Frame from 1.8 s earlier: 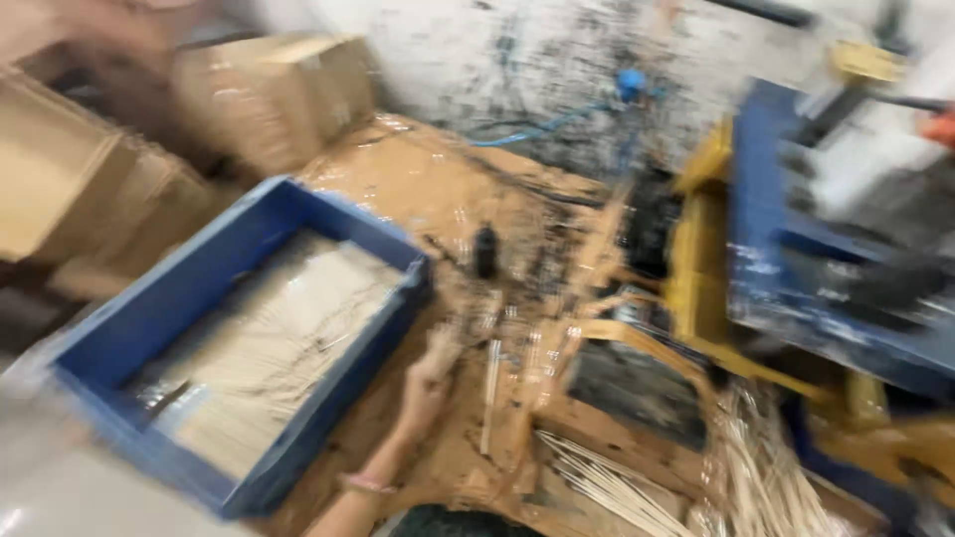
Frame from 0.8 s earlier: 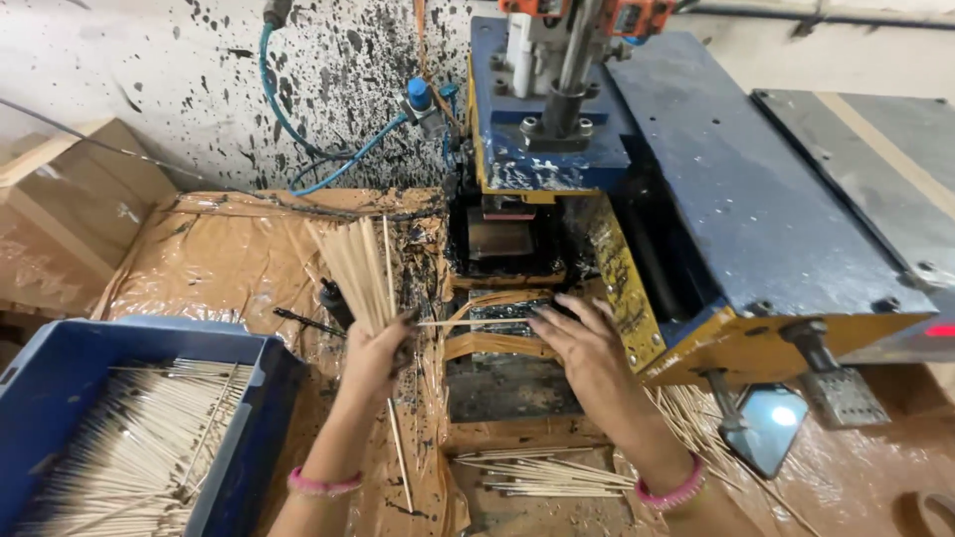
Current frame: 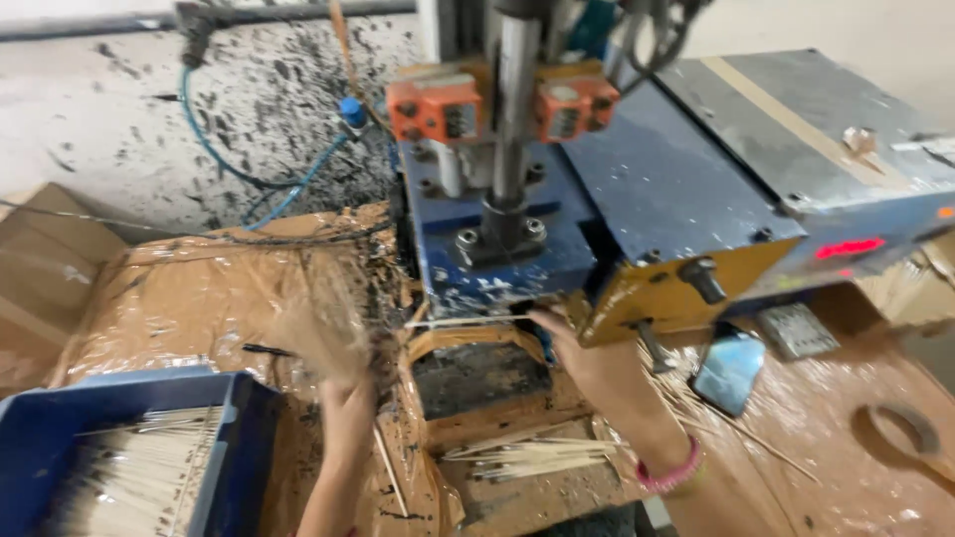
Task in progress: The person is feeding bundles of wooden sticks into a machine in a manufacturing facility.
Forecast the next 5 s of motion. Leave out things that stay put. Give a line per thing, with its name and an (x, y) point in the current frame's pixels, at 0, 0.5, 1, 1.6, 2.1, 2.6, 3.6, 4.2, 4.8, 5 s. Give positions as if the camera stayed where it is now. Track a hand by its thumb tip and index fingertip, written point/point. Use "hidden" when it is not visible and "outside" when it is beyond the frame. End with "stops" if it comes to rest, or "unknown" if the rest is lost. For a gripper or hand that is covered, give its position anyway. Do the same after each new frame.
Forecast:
bundle of wooden sticks: (328, 328) (447, 407) (367, 284) (304, 383) (417, 387) (370, 275) (439, 388) (370, 276) (282, 418) (412, 417)
wooden stick: (470, 319) (505, 402) hidden hidden hidden hidden hidden hidden hidden hidden
wooden stick: hidden (502, 404) (460, 314) hidden hidden hidden hidden hidden hidden hidden
wooden stick: hidden hidden hidden hidden (480, 390) (466, 307) hidden hidden hidden hidden
wooden stick: hidden hidden hidden hidden hidden hidden (489, 395) (455, 309) hidden hidden
left hand: (370, 377)/(373, 384) (433, 437)/(436, 424) (402, 320)/(402, 323) (339, 418)/(342, 436) (414, 428)/(422, 415) (409, 313)/(405, 325) (424, 428)/(431, 409) (402, 312)/(402, 323) (336, 430)/(341, 425) (412, 445)/(416, 433)
right hand: (567, 340)/(563, 319) (546, 392)/(536, 371) (531, 317)/(510, 294) (621, 350)/(616, 334) (535, 380)/(519, 358) (541, 319)/(522, 296) (536, 384)/(525, 369) (535, 323)/(530, 316) (654, 370)/(656, 365) (576, 409)/(567, 379)

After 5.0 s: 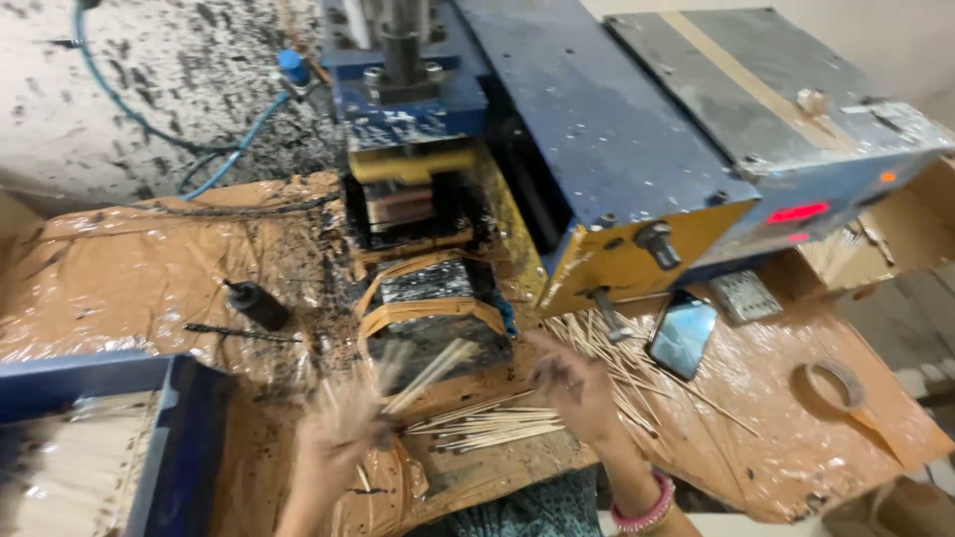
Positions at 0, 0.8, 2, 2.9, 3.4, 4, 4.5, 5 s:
bundle of wooden sticks: (373, 395) (315, 247) (285, 258) (244, 412) (292, 286) (311, 259) (284, 448) (287, 260)
wooden stick: hidden hidden hidden hidden (401, 316) (410, 288) hidden hidden
left hand: (374, 423)/(377, 411) (360, 290)/(361, 307) (334, 307)/(340, 313) (297, 412)/(307, 412) (326, 337)/(336, 345) (346, 301)/(354, 320) (305, 444)/(308, 434) (332, 313)/(341, 324)
right hand: (539, 380)/(530, 351) (497, 296)/(488, 279) (483, 289)/(449, 272) (615, 341)/(615, 327) (477, 313)/(459, 302) (507, 303)/(496, 298) (591, 366)/(584, 336) (476, 300)/(447, 287)

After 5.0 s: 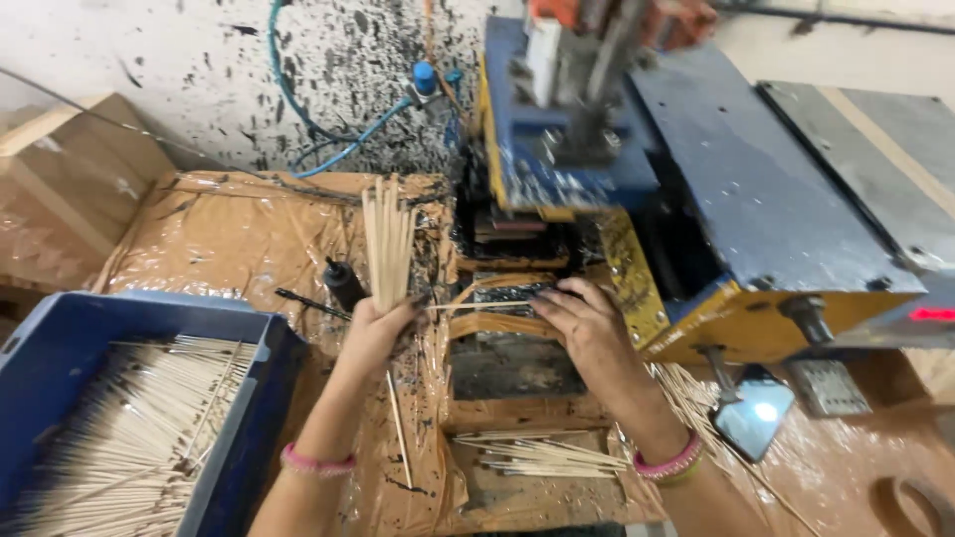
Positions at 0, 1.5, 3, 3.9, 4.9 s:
bundle of wooden sticks: (389, 251) (383, 255) (393, 247) (291, 408) (406, 252)
left hand: (417, 307)/(422, 320) (423, 303)/(432, 309) (420, 302)/(422, 318) (325, 428)/(331, 416) (442, 294)/(443, 310)
right hand: (559, 325)/(535, 307) (567, 324)/(543, 304) (562, 321)/(539, 302) (695, 407)/(700, 393) (579, 329)/(572, 317)

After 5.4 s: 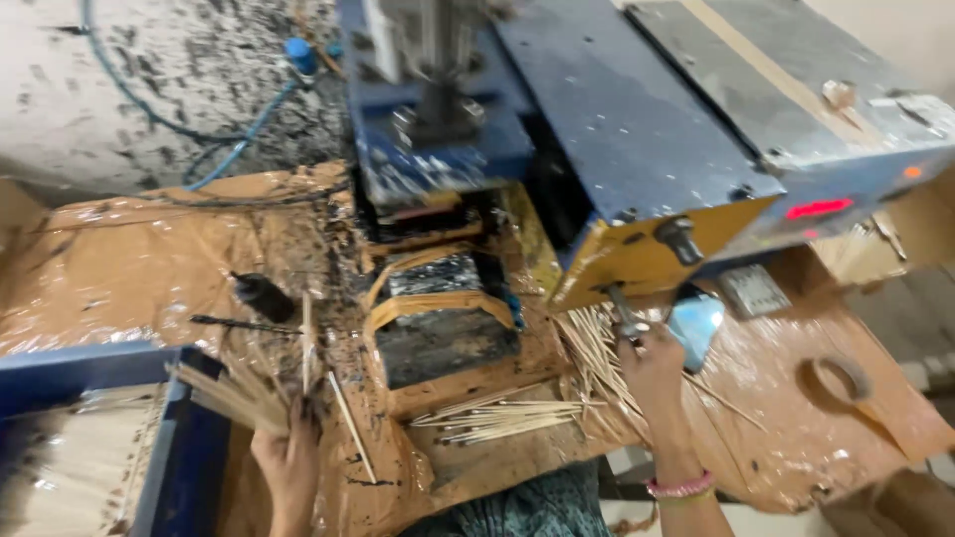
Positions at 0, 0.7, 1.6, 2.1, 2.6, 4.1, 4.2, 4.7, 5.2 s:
bundle of wooden sticks: (251, 395) (296, 240) (232, 420) (308, 301) (314, 237) (310, 242) (297, 257) (299, 418) (299, 254)
wooden stick: hidden hidden hidden (399, 317) (391, 283) hidden hidden hidden hidden
left hand: (300, 404)/(302, 393) (345, 291)/(351, 309) (281, 427)/(291, 415) (324, 334)/(336, 348) (354, 281)/(361, 298) (355, 285)/(367, 301) (338, 298)/(355, 307) (305, 436)/(319, 431) (338, 302)/(350, 316)
right hand: (620, 340)/(620, 327) (489, 286)/(460, 270) (603, 343)/(604, 316) (474, 305)/(451, 293) (504, 291)/(492, 272) (510, 287)/(497, 275) (521, 289)/(505, 270) (593, 369)/(591, 356) (485, 290)/(459, 277)

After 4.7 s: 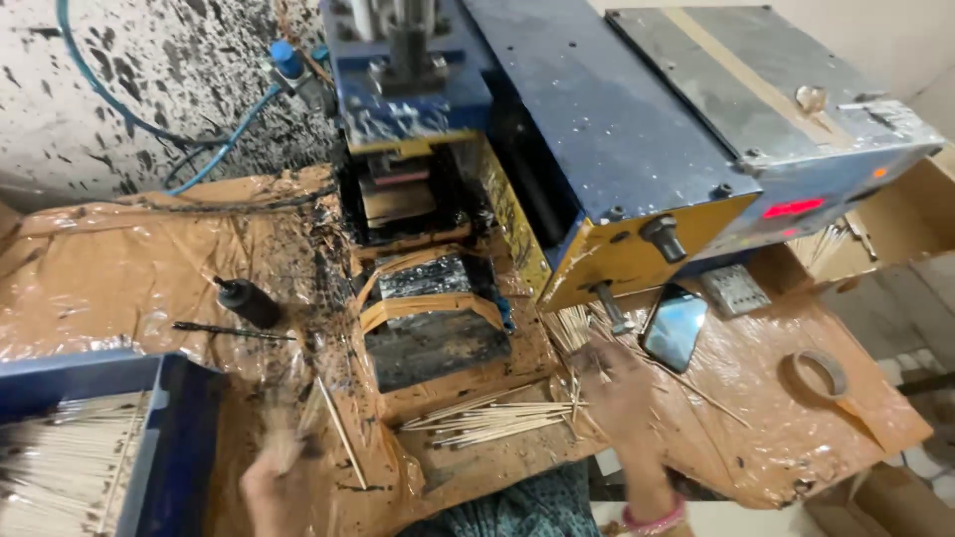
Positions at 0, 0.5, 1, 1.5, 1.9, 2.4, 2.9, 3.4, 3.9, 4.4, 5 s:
bundle of wooden sticks: (286, 425) (286, 260) (291, 259) (258, 433) (329, 329) (306, 253) (245, 380) (338, 316) (310, 254) (200, 427) (324, 319)
wooden stick: hidden hidden hidden hidden (425, 345) (383, 297) hidden hidden hidden hidden hidden
wooden stick: hidden hidden hidden hidden hidden hidden hidden (415, 345) (381, 292) hidden hidden
left hand: (294, 443)/(308, 438) (326, 308)/(338, 322) (330, 299)/(345, 307) (322, 434)/(318, 446) (336, 376)/(345, 388) (345, 293)/(350, 310) (282, 408)/(287, 390) (338, 366)/(347, 379) (338, 288)/(345, 308) (226, 450)/(233, 427) (328, 355)/(344, 363)
right hand: (579, 369)/(576, 357) (472, 294)/(446, 281) (489, 298)/(488, 289) (604, 356)/(611, 333) (494, 333)/(483, 322) (488, 301)/(485, 293) (597, 338)/(595, 324) (487, 338)/(474, 325) (488, 295)/(477, 283) (589, 334)/(584, 317) (469, 334)/(457, 321)

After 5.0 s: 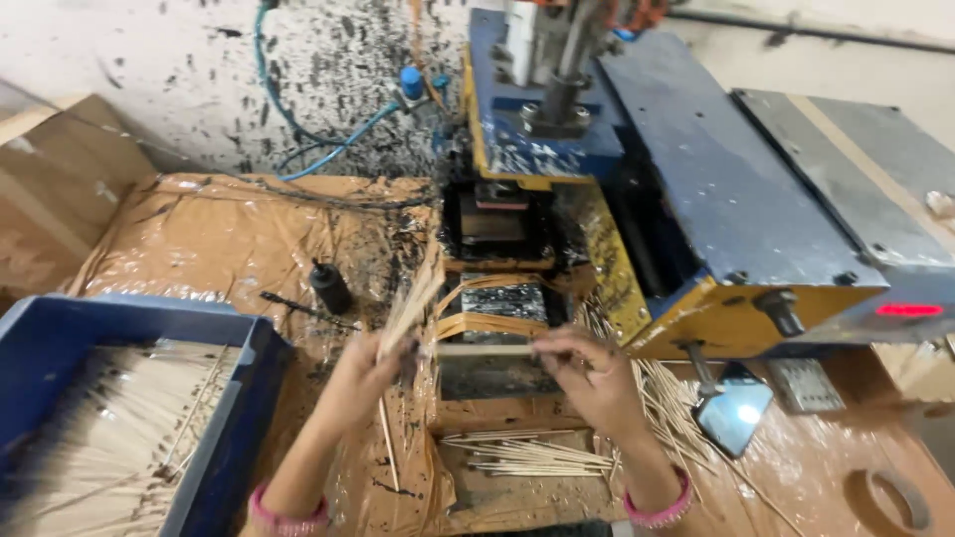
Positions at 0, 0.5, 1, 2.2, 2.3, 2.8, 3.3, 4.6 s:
bundle of wooden sticks: (409, 313) (396, 247) (316, 360) (405, 261) (378, 274) (485, 396) (409, 256) (400, 293)
wooden stick: (480, 349) (460, 302) hidden hidden hidden hidden hidden hidden
wooden stick: hidden hidden hidden hidden hidden (529, 403) (486, 306) hidden
left hand: (406, 347)/(417, 358) (427, 293)/(431, 312) (342, 390)/(355, 388) (409, 309)/(421, 325) (383, 325)/(399, 329) (445, 428)/(439, 435) (425, 298)/(429, 315) (405, 333)/(412, 353)
right hand: (543, 357)/(536, 342) (564, 329)/(557, 318) (676, 405)/(679, 393) (563, 327)/(552, 314) (590, 350)/(572, 326) (601, 408)/(599, 383) (564, 324)/(540, 302) (544, 340)/(533, 321)

